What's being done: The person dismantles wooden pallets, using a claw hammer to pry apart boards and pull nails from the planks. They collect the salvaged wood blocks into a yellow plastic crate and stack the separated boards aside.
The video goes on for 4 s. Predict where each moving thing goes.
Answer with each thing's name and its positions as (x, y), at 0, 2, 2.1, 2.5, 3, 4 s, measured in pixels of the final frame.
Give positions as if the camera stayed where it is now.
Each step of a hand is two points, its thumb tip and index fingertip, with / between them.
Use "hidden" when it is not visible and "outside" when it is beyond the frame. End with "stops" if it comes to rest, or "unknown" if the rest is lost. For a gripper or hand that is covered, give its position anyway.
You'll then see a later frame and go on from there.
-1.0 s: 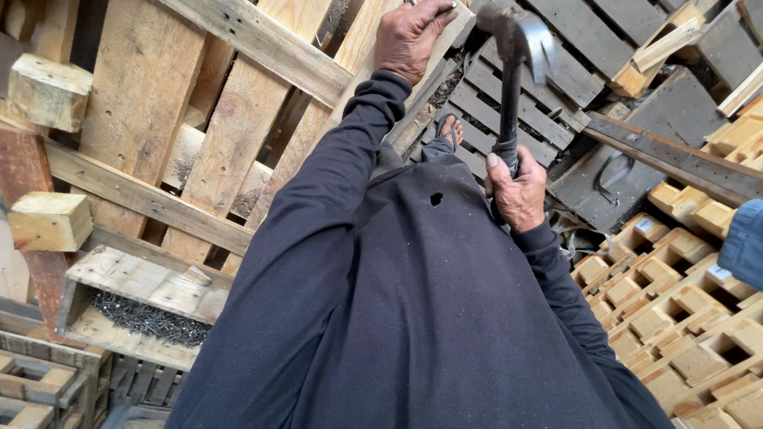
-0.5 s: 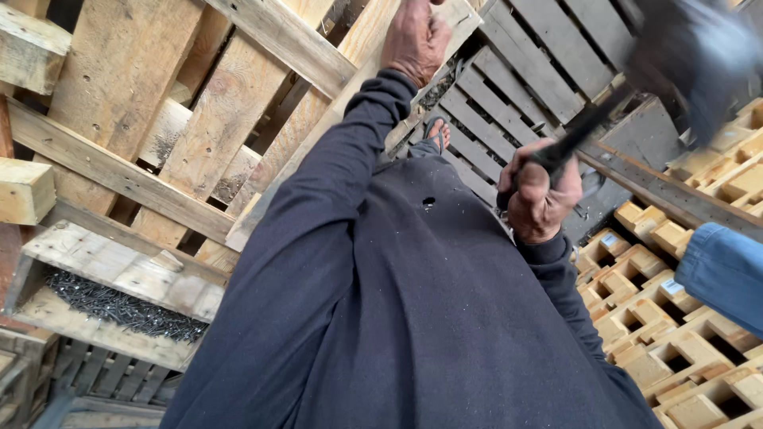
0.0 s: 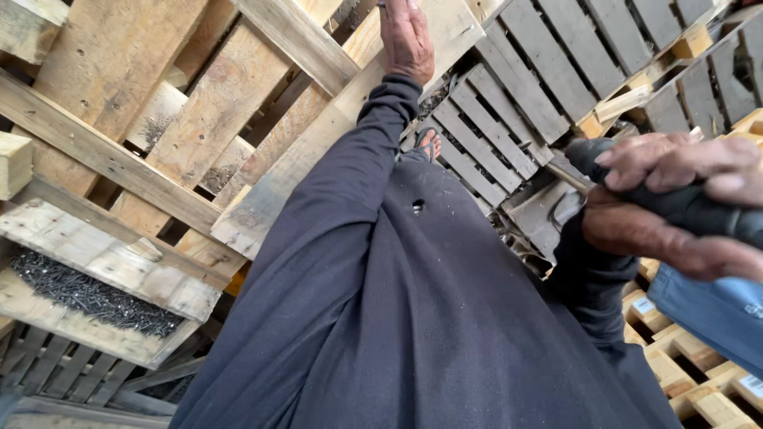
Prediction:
claw hammer: (703, 209) (477, 81) (474, 79) (474, 85) (483, 67) (497, 67)
right hand: (666, 227)/(633, 165) (470, 129)/(469, 133) (468, 124)/(467, 131) (465, 136)/(470, 144) (474, 133)/(480, 138) (493, 100)/(501, 111)

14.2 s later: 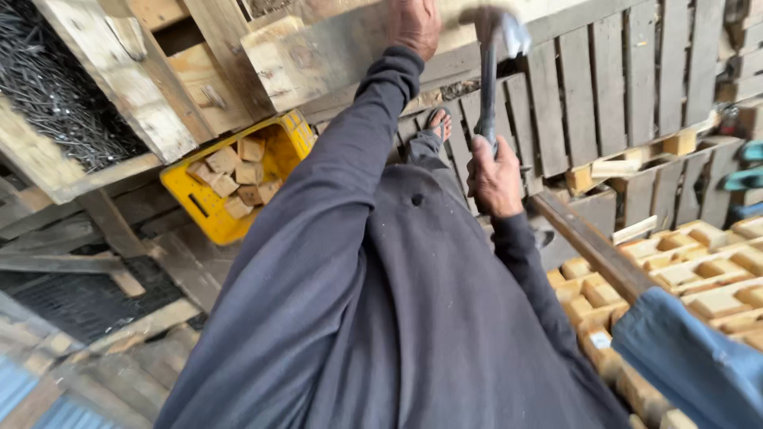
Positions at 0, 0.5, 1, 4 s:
claw hammer: (489, 83) (494, 89) (489, 85) (452, 41)
right hand: (484, 141)/(484, 151) (486, 134)/(492, 143) (484, 138)/(492, 141) (449, 91)/(455, 103)

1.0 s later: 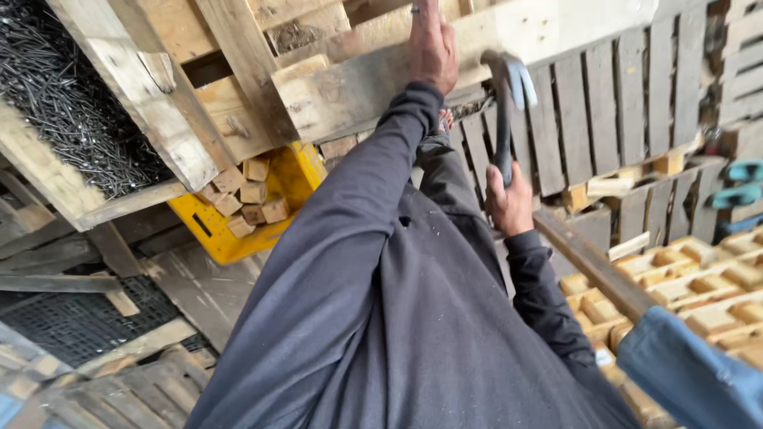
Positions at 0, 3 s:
claw hammer: (503, 117) (467, 75)
right hand: (499, 167)/(506, 168) (463, 121)/(468, 132)

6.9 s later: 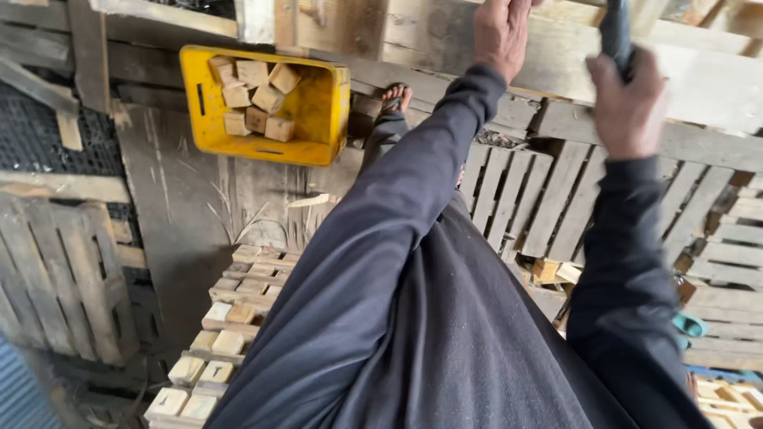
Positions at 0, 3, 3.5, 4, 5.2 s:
claw hammer: (616, 30) hidden hidden outside (483, 109)
handful of nails: hidden hidden hidden (382, 65) (422, 28)

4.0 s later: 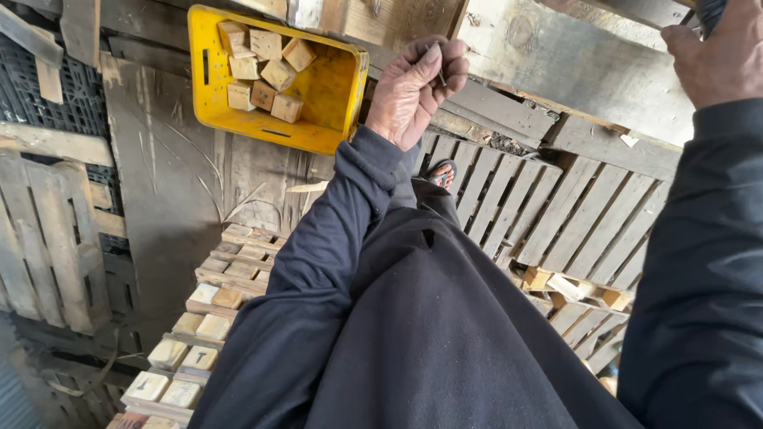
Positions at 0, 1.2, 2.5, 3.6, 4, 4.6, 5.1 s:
claw hammer: (711, 12) (530, 131) (590, 86) (697, 143) (550, 104) (581, 121) (560, 112)
handful of nails: (440, 74) (484, 38) hidden hidden hidden hidden (448, 7)
left hand: (430, 50)/(441, 43) (496, 43)/(495, 31) unknown
right hand: (681, 40)/(703, 20) (503, 187)/(514, 190) (591, 154)/(586, 162) (700, 177)/(673, 154) (548, 166)/(552, 162) (544, 187)/(540, 186) (531, 181)/(530, 184)

